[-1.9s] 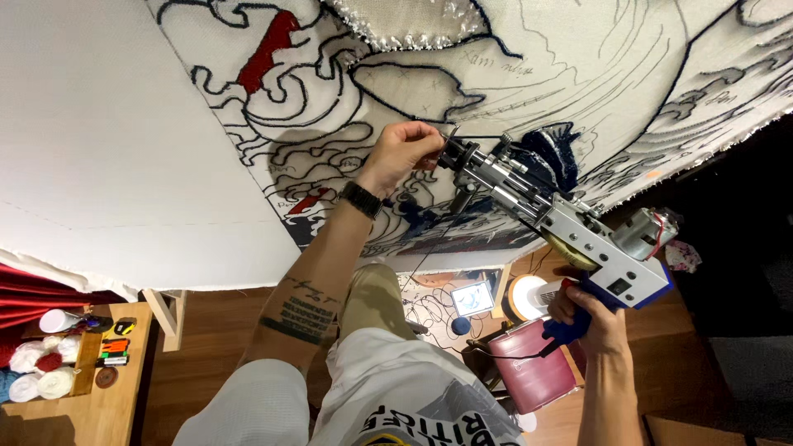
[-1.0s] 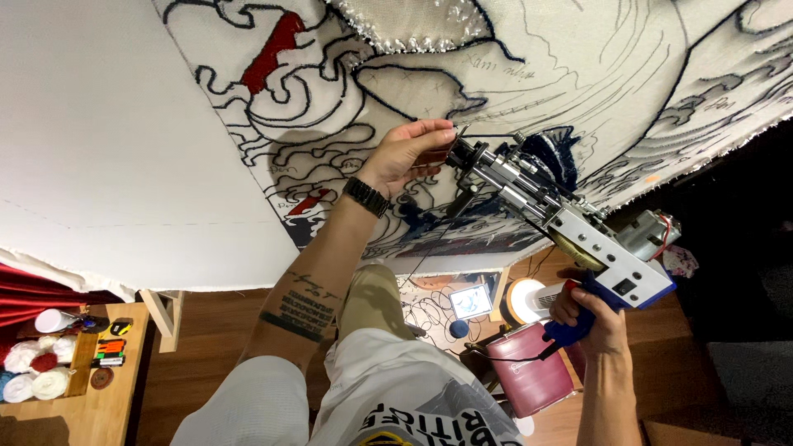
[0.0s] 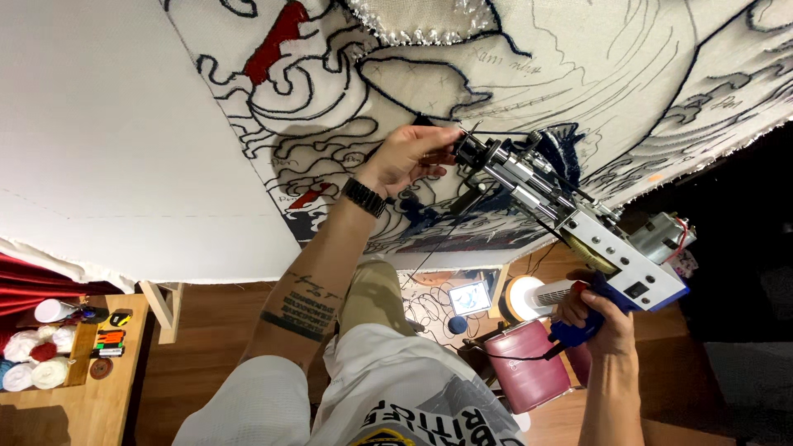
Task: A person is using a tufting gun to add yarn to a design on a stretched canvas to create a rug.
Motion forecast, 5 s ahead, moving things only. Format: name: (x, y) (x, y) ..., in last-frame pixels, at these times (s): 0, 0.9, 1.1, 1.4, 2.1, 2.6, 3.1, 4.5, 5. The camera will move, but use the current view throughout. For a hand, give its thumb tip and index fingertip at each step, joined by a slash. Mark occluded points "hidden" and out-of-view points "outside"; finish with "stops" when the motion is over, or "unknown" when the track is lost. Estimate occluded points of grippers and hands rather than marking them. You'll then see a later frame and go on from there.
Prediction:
tufting gun: (579, 227) (592, 227) (597, 226) (607, 221) (615, 225) (628, 223) stops
dark blue yarn strand: (462, 134) (460, 141) (456, 148) (455, 154) (483, 141) (483, 154) (484, 225) (498, 240) (440, 245)
left hand: (453, 135)/(459, 135) (435, 155)/(442, 145) (433, 167)/(437, 159) (424, 185)/(429, 180) (466, 157)/(478, 151) (465, 179)/(474, 179) (476, 227)/(478, 199) (500, 256)/(501, 260) (493, 238)/(479, 213)
right hand: (585, 299)/(570, 272) (596, 300)/(579, 272) (597, 301)/(583, 271) (607, 292)/(592, 271) (615, 298)/(598, 274) (626, 297)/(610, 277) (628, 301)/(608, 278) (627, 302)/(608, 276) (623, 305)/(602, 280)

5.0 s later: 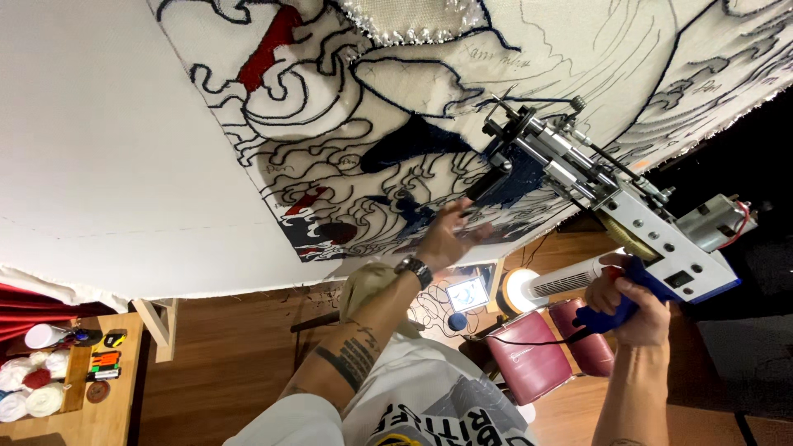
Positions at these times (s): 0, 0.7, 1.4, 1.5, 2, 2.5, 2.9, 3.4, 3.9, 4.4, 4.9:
tufting gun: (622, 207) (511, 220) (467, 212) (463, 212) (464, 207) (464, 209) (467, 212) (482, 209) (505, 235) (500, 221) (477, 212)
left hand: (492, 228)/(476, 206) (455, 193)/(431, 212) (418, 166)/(401, 176) (415, 166)/(398, 176) (411, 164)/(398, 173) (415, 164)/(399, 173) (416, 170)/(399, 178) (427, 170)/(409, 180) (455, 113)/(450, 119) (442, 142)/(447, 149) (438, 177)/(438, 177)
right hand: (622, 285)/(600, 263) (508, 286)/(513, 291) (448, 275)/(458, 287) (448, 274)/(453, 286) (453, 275)/(457, 278) (448, 281)/(452, 279) (462, 270)/(463, 272) (476, 266)/(479, 273) (508, 303)/(513, 298) (502, 291)/(513, 278) (481, 270)/(487, 275)

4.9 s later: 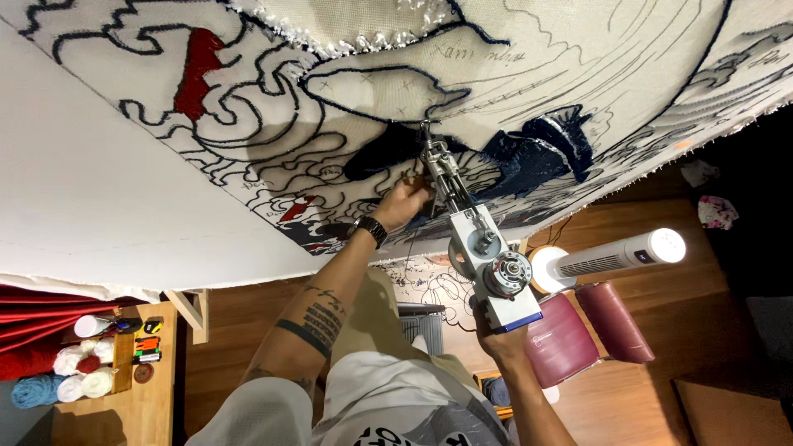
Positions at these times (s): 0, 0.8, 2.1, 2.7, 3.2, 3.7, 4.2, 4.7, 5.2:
tufting gun: (471, 225) (470, 224) (465, 217) (467, 222) (466, 222) (463, 216) (465, 201) (470, 194) (455, 195)
left hand: (426, 186)/(430, 182) (440, 196)/(434, 194) (423, 188)/(424, 180) (423, 192)/(424, 178) (423, 193)/(422, 183) (414, 190)/(415, 180) (403, 173)/(393, 161) (397, 167)/(388, 177) (390, 155)/(376, 162)
right hand: (474, 293)/(480, 300) (478, 285)/(481, 295) (464, 294)/(471, 291) (461, 301)/(470, 297) (460, 302)/(473, 295) (455, 295)/(467, 289) (458, 275)/(474, 260) (461, 274)/(476, 259) (452, 270)/(466, 258)

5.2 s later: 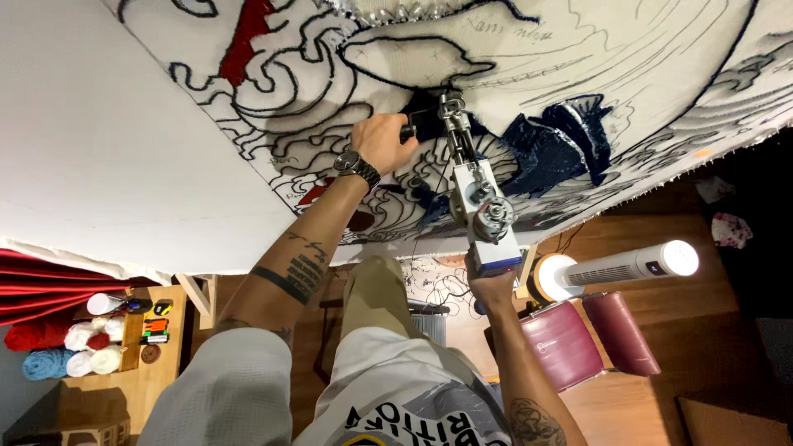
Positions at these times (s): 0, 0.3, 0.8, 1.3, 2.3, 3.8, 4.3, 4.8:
tufting gun: (473, 177) (480, 173) (482, 172) (489, 171) (487, 172) (487, 166) (486, 167) (481, 172)
left hand: (413, 134)/(399, 141) (415, 134)/(402, 124) (417, 129)/(405, 122) (417, 137)/(410, 127) (385, 138)/(346, 58) (244, 85)/(211, 107) (306, 66)/(246, 84) (334, 70)/(253, 76)

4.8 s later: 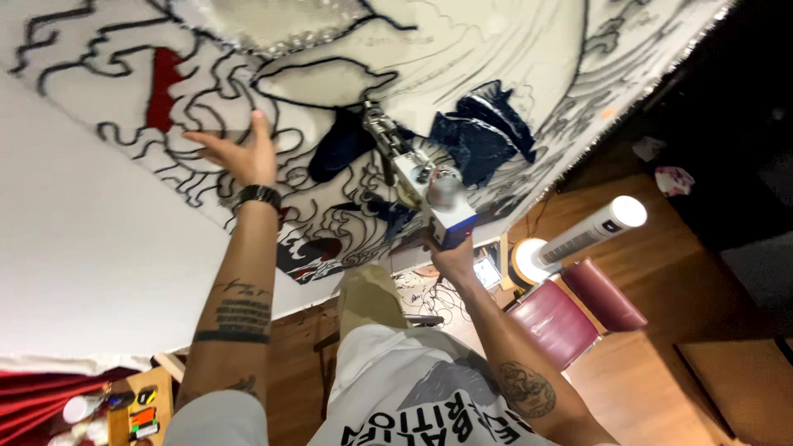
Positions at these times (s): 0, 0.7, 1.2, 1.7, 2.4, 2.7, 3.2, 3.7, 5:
tufting gun: (416, 171) (417, 171) (414, 166) (416, 168) (423, 171) (425, 171) (426, 171) (425, 168) (437, 165)
left hand: (263, 111)/(189, 132) (236, 157)/(221, 172) (234, 106)/(241, 127) (326, 134)/(275, 122) (341, 165)/(344, 116) (342, 194)/(350, 159) (402, 164)/(394, 156) (372, 160)/(366, 179) (369, 164)/(366, 180)
right hand: (422, 237)/(434, 234) (426, 239)/(434, 231) (425, 241)/(435, 229) (429, 240)/(428, 238) (432, 239)/(437, 237) (436, 244)/(438, 237) (431, 241)/(436, 242) (428, 237)/(437, 245) (536, 201)/(540, 228)

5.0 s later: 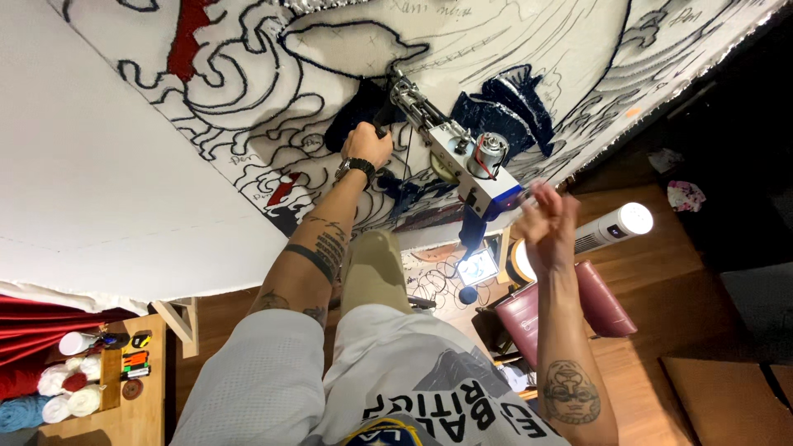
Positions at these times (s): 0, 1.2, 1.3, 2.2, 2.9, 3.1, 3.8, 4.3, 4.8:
tufting gun: (456, 144) (430, 155) (424, 155) (422, 147) (424, 138) (425, 135) (426, 120) (430, 111) (439, 128)
left hand: (387, 134)/(382, 151) (368, 123)/(358, 136) (363, 118)/(353, 130) (361, 112)/(353, 123) (356, 101)/(345, 109) (358, 94)/(344, 105) (356, 75)/(345, 91) (362, 68)/(344, 86) (383, 82)/(371, 109)
right hand: (553, 190)/(553, 218) (422, 215)/(436, 208) (416, 218)/(432, 204) (417, 214)/(429, 206) (419, 208)/(426, 203) (414, 206)/(423, 217) (418, 206)/(418, 198) (418, 181)/(424, 206) (426, 209)/(438, 206)

